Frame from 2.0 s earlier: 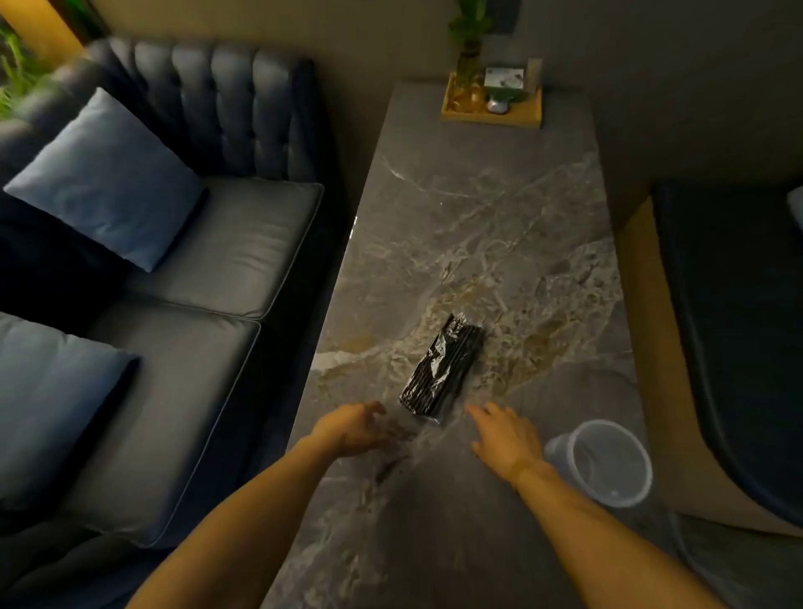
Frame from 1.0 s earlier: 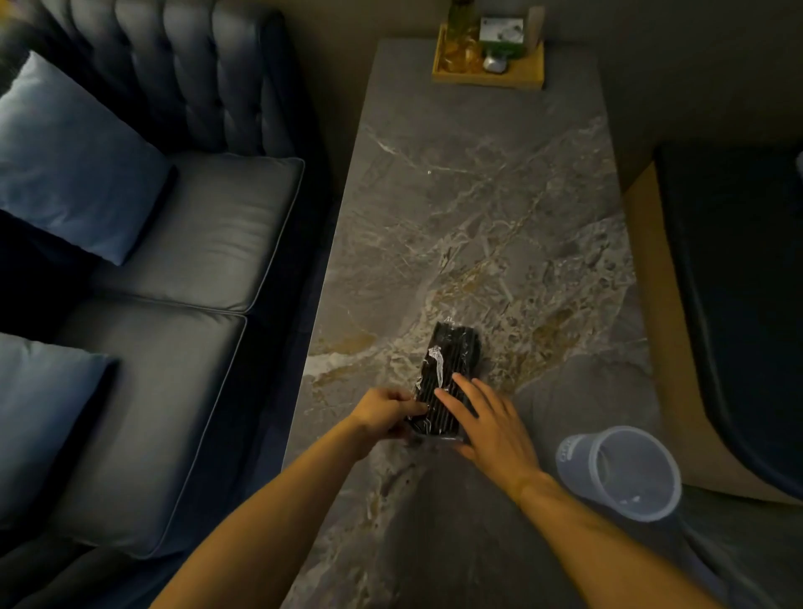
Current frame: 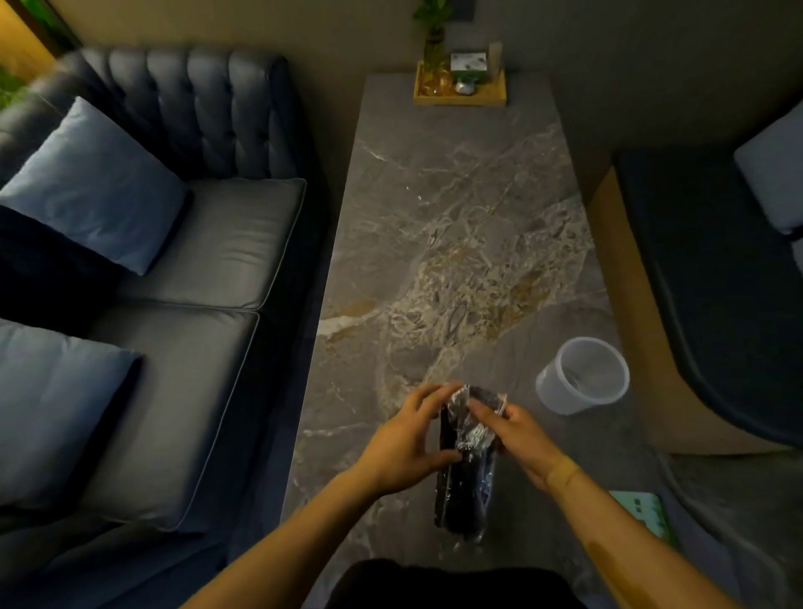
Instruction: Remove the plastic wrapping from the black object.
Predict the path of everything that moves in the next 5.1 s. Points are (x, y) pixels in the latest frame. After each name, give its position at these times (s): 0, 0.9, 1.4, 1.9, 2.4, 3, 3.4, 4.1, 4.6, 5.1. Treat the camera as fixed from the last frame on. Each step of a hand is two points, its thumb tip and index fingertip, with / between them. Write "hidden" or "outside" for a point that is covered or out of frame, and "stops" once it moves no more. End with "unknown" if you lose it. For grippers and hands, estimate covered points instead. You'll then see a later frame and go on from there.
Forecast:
bundle of black straws: (465, 471) (483, 490) (475, 477) (452, 457) (443, 462) (431, 436) (424, 435) (422, 442) (422, 451) (455, 440)
clear plastic wrapping: (469, 457) (483, 475) (477, 455) (457, 442) (456, 445) (453, 432) (441, 429) (439, 442) (425, 445) (457, 422)
left hand: (461, 458)/(460, 384) (453, 367)/(452, 372) (452, 382)/(454, 388) (431, 384)/(433, 391) (442, 390)/(448, 397) (419, 370)/(422, 374) (418, 365)/(420, 372) (440, 353)/(441, 356) (411, 456)/(407, 417) (415, 484)/(413, 488)
right hand: (468, 406)/(459, 401) (468, 472)/(457, 402) (461, 470)/(447, 416) (448, 427)/(475, 390) (437, 413)/(448, 374) (497, 382)/(493, 382) (496, 381)/(499, 334) (492, 415)/(461, 381) (475, 398)/(466, 375) (505, 364)/(531, 340)

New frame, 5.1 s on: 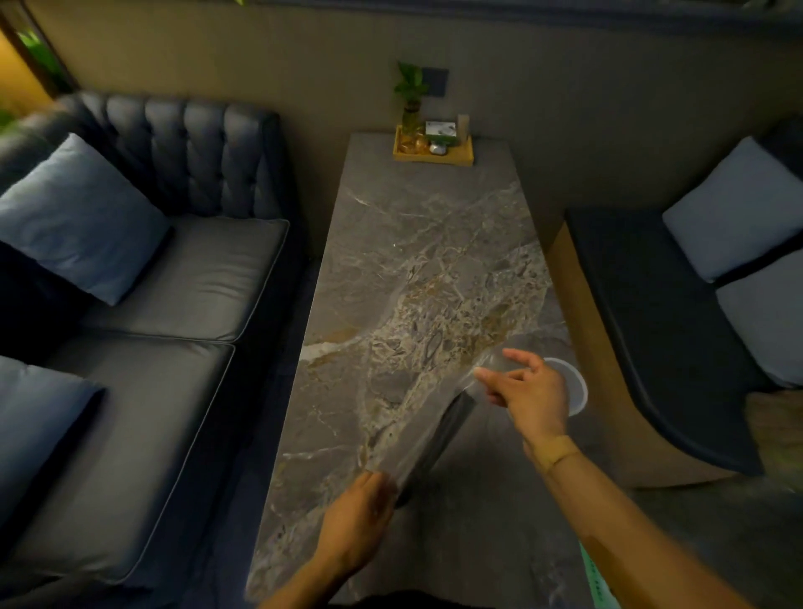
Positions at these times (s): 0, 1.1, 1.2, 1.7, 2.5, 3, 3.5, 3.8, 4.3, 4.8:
bundle of black straws: (435, 447) (432, 446) (423, 426) (433, 391) (447, 366) (458, 358) (466, 354) (481, 350) (508, 356) (544, 366)
clear plastic wrapping: (437, 429) (470, 444) (461, 426) (488, 388) (532, 363) (549, 347) (559, 343) (571, 338) (596, 332) (620, 323)
left hand: (397, 496)/(395, 500) (385, 492)/(390, 495) (374, 470)/(381, 470) (388, 388)/(388, 383) (426, 331)/(430, 324) (450, 307)/(461, 299) (462, 306)/(474, 299) (499, 292)/(513, 284) (548, 274)/(565, 268) (597, 257)/(611, 250)
right hand: (479, 372)/(501, 353) (506, 356)/(516, 359) (514, 347)/(518, 340) (570, 335)/(568, 319) (596, 348)/(592, 336) (598, 340)/(592, 327) (599, 344)/(597, 332) (603, 356)/(597, 345) (603, 368)/(598, 357) (608, 376)/(609, 365)

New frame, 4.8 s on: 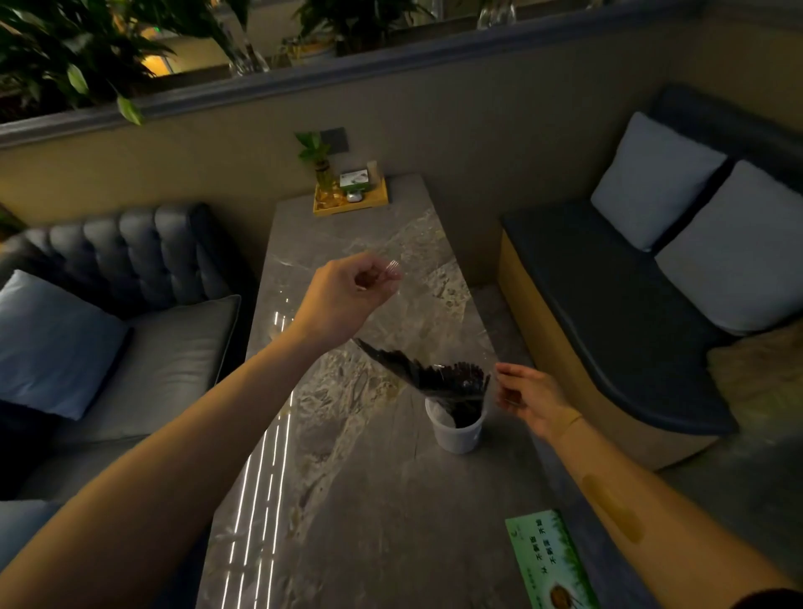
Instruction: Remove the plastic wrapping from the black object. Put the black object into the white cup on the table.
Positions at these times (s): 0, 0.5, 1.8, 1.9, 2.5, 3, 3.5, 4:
clear plastic wrapping: (427, 339) (437, 329) (287, 487) (284, 499) (282, 531) (284, 524) (330, 501) (330, 501)
left hand: (396, 284)/(401, 276) (393, 262)/(396, 253) (209, 484)/(213, 482) (221, 496)/(222, 495) (244, 536)/(243, 539) (249, 526)/(244, 518) (374, 439)/(371, 414) (462, 390)/(438, 345)
right hand: (498, 379)/(494, 369) (495, 378)/(494, 367) (387, 420)/(388, 424) (392, 433)/(392, 434) (411, 489)/(409, 489) (423, 498)/(432, 487) (484, 443)/(504, 419) (453, 408)/(471, 361)

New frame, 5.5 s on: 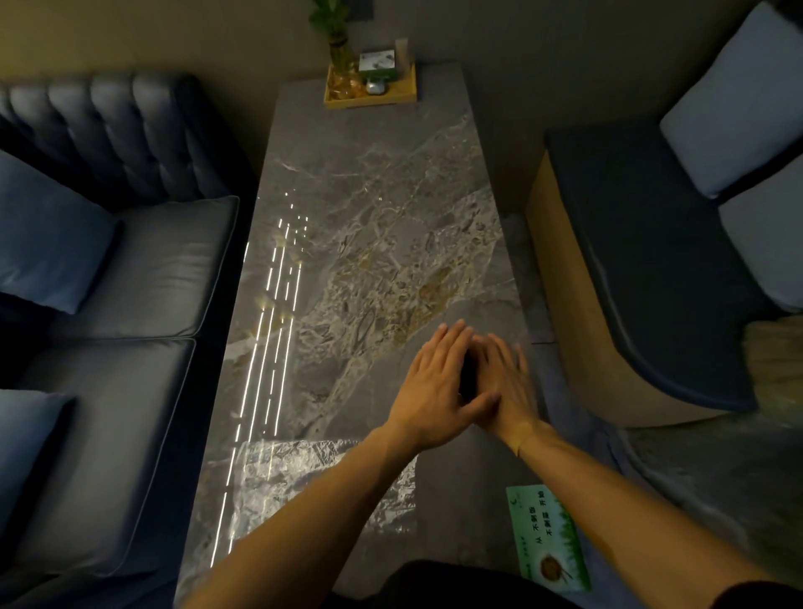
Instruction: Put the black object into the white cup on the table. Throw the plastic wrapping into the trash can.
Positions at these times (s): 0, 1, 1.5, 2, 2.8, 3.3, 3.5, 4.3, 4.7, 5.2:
clear plastic wrapping: (324, 485) (324, 485) (324, 485) (324, 485) (324, 485) (324, 485) (321, 499) (322, 544) (376, 561) outside
left hand: (497, 392)/(468, 327) (483, 373)/(457, 318) (478, 366)/(471, 331) (475, 384)/(448, 320) (292, 490)/(288, 438) (261, 501)/(265, 435) (257, 491)/(267, 441) (271, 477)/(268, 484) (334, 499)/(337, 488) outside
right hand: (454, 384)/(461, 345) (455, 390)/(470, 343) (465, 385)/(472, 342) (447, 404)/(474, 330) (454, 489)/(464, 456) (387, 505)/(409, 432) (384, 501)/(420, 438) (407, 555)/(428, 543) (466, 589)/(470, 590) outside

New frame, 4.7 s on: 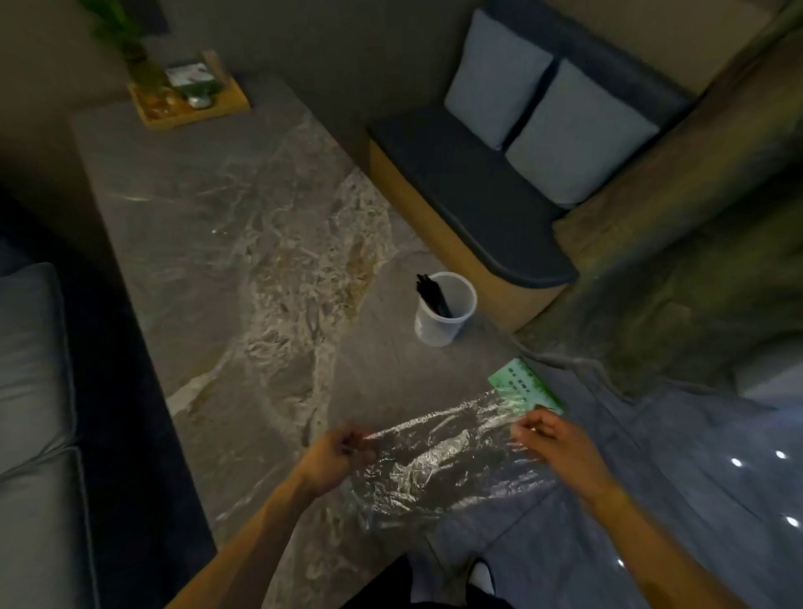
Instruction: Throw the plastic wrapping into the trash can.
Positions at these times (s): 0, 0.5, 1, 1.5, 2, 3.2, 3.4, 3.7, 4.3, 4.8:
clear plastic wrapping: (445, 460) (594, 535) outside outside outside outside outside outside outside outside
left hand: (374, 457)/(371, 447) (558, 497)/(559, 496) (750, 573)/(771, 589) outside outside outside outside outside outside outside
right hand: (514, 430)/(517, 430) (653, 500)/(656, 497) outside outside outside outside outside outside outside outside

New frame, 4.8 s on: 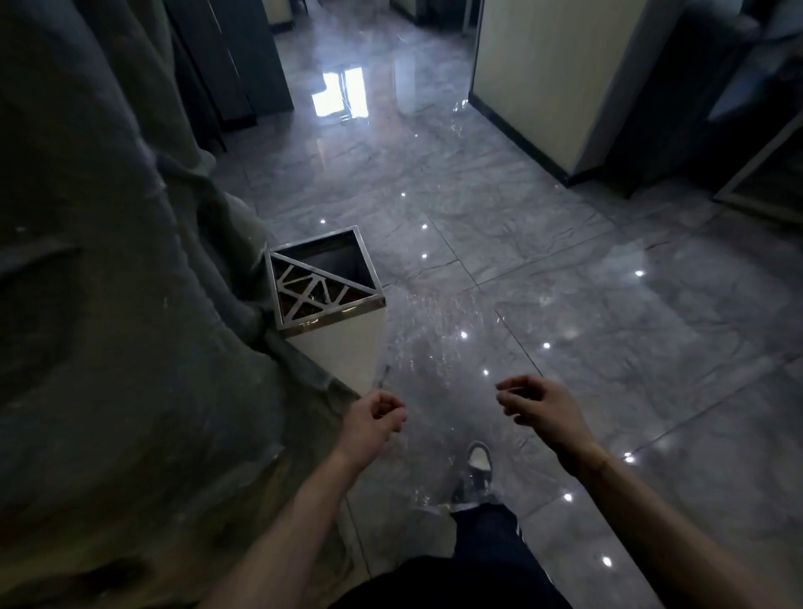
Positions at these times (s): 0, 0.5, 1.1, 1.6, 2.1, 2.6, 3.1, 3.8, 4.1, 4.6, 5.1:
clear plastic wrapping: (452, 399) (487, 277) (451, 207) (396, 173) (337, 183) (341, 197) (364, 210) (364, 224) (362, 223) (357, 235) (360, 242)
left hand: (405, 408)/(405, 405) (447, 291)/(449, 289) (420, 222)/(419, 222) (369, 192)/(369, 189) (319, 203)/(322, 206) (340, 224)/(349, 213) (375, 234)/(379, 224) (371, 254)/(365, 255) (379, 219)/(363, 228) (366, 242)/(366, 251) (375, 250)/(362, 259)
right hand: (500, 389)/(498, 384) (529, 268)/(526, 264) (485, 189)/(480, 189) (418, 150)/(414, 150) (341, 157)/(340, 157) (327, 183)/(332, 185) (338, 190)/(335, 197) (348, 197)/(345, 203) (350, 212)/(349, 218) (353, 225)/(348, 234) (350, 227)/(352, 234)

